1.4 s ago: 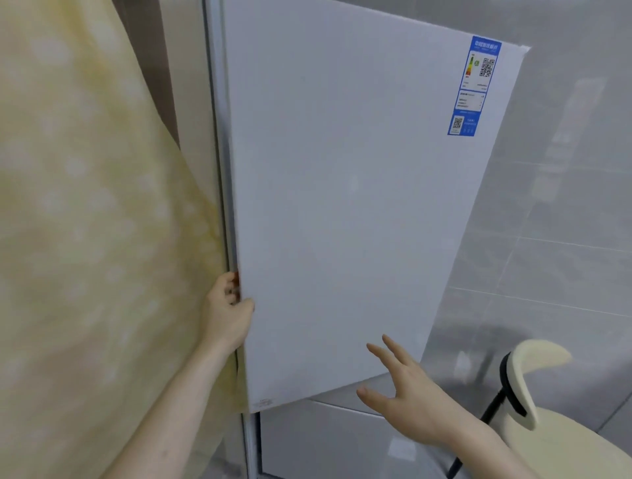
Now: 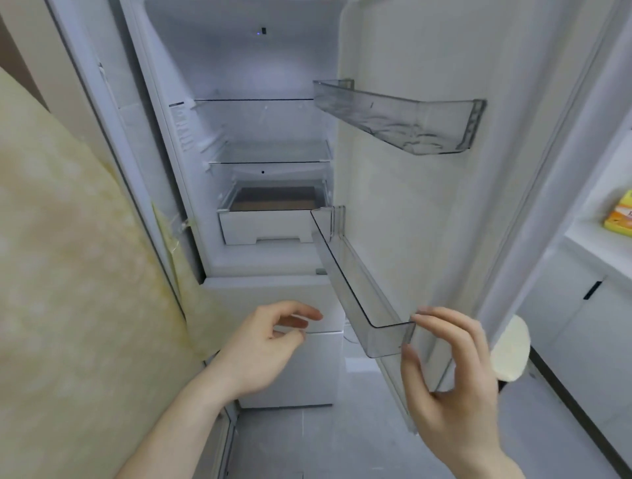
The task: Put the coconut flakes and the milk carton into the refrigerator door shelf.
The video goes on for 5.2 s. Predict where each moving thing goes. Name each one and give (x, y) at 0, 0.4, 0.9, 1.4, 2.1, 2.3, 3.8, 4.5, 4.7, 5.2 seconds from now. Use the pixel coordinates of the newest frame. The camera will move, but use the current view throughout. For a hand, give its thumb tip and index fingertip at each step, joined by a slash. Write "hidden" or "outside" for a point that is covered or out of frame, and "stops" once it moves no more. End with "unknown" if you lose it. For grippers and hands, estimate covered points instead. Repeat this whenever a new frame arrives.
white refrigerator door: (420, 202) (430, 199) (431, 190) (417, 187) (428, 179) (428, 179) hidden hidden hidden hidden
left hand: (297, 329)/(321, 318) (295, 316)/(316, 305) (316, 284)/(332, 277) (319, 284)/(334, 280) (308, 291)/(321, 282) (289, 320)/(302, 304) unknown
right hand: (410, 345)/(416, 316) (377, 327)/(383, 291) (415, 308)/(410, 291) (419, 306)/(411, 292) (381, 305)/(376, 285) (358, 310)/(350, 293) unknown

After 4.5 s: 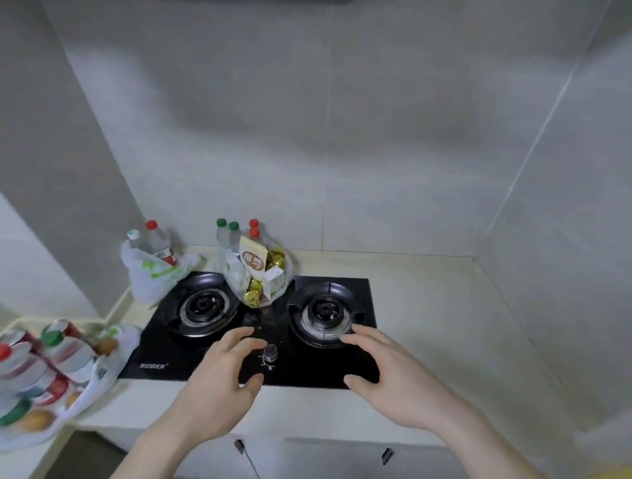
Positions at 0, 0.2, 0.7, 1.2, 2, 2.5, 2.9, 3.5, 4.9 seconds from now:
cream and brown coconut flakes packet: (253, 259) (253, 259) (253, 259) (253, 259) (250, 253) (225, 240) (219, 234) (232, 246) outside
small white and green milk carton: (274, 281) (274, 281) (274, 281) (274, 281) (274, 281) (270, 283) (270, 286) (277, 276) outside
left hand: (261, 373)/(269, 342) (243, 355)/(248, 328) (232, 321)/(234, 303) (235, 255)/(241, 235) (239, 234)/(242, 238) (213, 217)/(214, 218) (206, 214)/(206, 215) (218, 224)/(218, 224) outside
right hand: (347, 374)/(341, 333) (327, 339)/(321, 306) (303, 304)/(298, 283) (278, 282)/(283, 267) (271, 276)/(272, 267) (282, 279)/(267, 263) (283, 280)/(269, 271) (271, 271)/(278, 261) unknown

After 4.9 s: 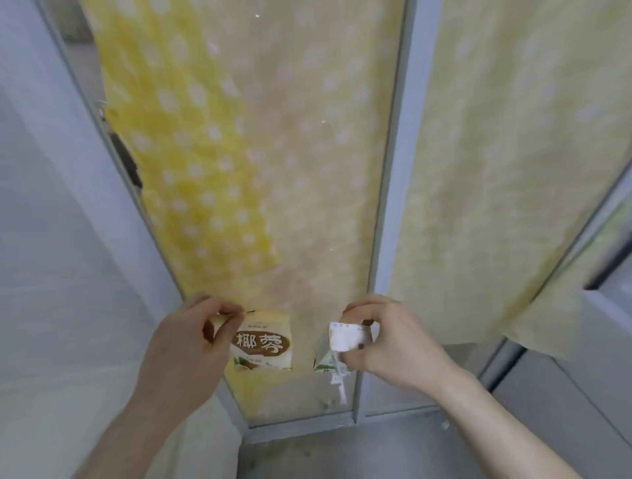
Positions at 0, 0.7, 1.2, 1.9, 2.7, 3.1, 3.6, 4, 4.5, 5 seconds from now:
cream and brown coconut flakes packet: (262, 342) (469, 243) (602, 253) outside outside outside outside outside outside outside
small white and green milk carton: (343, 347) (545, 292) outside outside outside outside outside outside outside outside
left hand: (238, 319)/(243, 322) (467, 222)/(470, 220) (607, 225)/(608, 223) outside outside outside outside outside outside outside
right hand: (347, 358)/(341, 338) (539, 288)/(556, 274) outside outside outside outside outside outside outside outside

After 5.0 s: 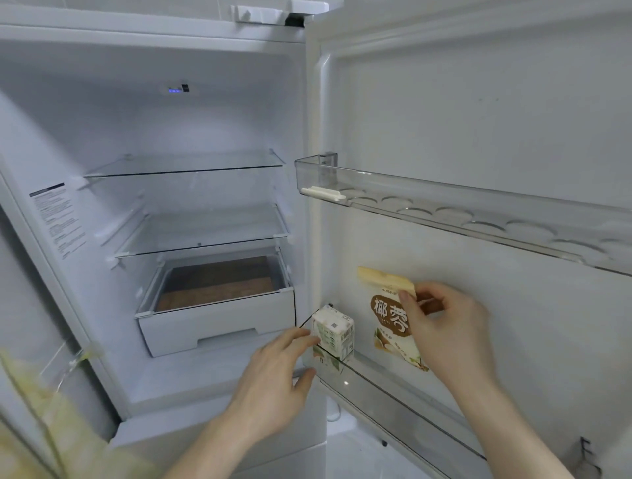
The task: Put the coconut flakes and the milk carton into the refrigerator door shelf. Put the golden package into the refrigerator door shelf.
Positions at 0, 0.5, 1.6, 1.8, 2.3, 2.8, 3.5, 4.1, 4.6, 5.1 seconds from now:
cream and brown coconut flakes packet: (394, 317) (360, 321) (331, 323) hidden hidden hidden hidden hidden hidden hidden
left hand: (314, 366)/(320, 336) (303, 380)/(319, 334) outside/(80, 450) outside outside unknown
right hand: (404, 295)/(402, 300) (380, 313)/(377, 297) (153, 463)/(153, 401) outside/(74, 461) outside unknown

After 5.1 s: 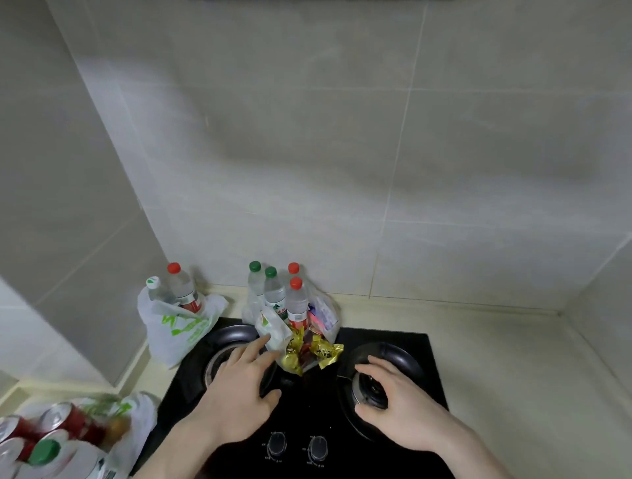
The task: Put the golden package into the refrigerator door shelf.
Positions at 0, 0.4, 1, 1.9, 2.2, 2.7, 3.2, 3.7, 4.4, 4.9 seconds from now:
golden foil package: (291, 359) (294, 353) (297, 344) (284, 337) (282, 333) (322, 360) (431, 425) outside hidden hidden
crumpled golden foil package: (325, 351) (325, 351) (325, 351) (321, 351) (322, 337) (375, 393) outside outside hidden hidden
left hand: (281, 391)/(285, 344) (291, 384)/(296, 359) (287, 367)/(297, 367) (276, 319)/(280, 320) (273, 316)/(276, 316) (315, 341)/(318, 344) (440, 410)/(449, 414) outside unknown
right hand: (355, 403)/(355, 359) (341, 404)/(348, 371) (340, 377)/(343, 356) (335, 350)/(333, 351) (329, 331)/(328, 332) (389, 396)/(385, 397) outside unknown

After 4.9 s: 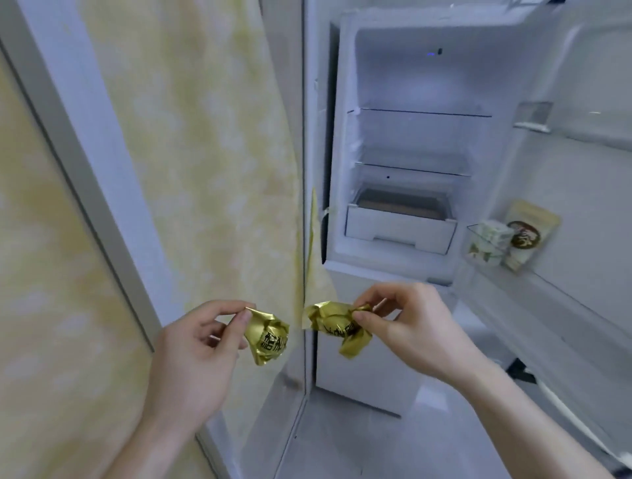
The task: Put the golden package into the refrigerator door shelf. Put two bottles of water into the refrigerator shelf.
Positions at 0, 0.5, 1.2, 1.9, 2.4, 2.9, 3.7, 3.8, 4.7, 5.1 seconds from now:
golden foil package: (267, 337) (362, 225) (468, 95) (587, 53) (580, 96) (558, 109) (560, 104) (560, 104) (560, 104) hidden
crumpled golden foil package: (338, 325) (421, 215) (534, 92) (623, 93) outside (599, 117) (606, 121) (603, 120) (579, 110) hidden
left hand: (245, 315)/(253, 312) (353, 198)/(358, 197) (464, 61)/(467, 61) (605, 7)/(606, 10) (593, 60)/(590, 65) (559, 71)/(565, 75) (561, 83)/(584, 67) (561, 81)/(584, 65) (380, 198)/(386, 182) (340, 243)/(336, 224)
right hand: (355, 312)/(357, 318) (440, 209)/(440, 210) (565, 72)/(558, 74) outside (631, 71)/(618, 75) (598, 88)/(599, 86) (609, 100)/(622, 96) (607, 98)/(621, 93) (409, 211)/(411, 192) (368, 240)/(360, 220)

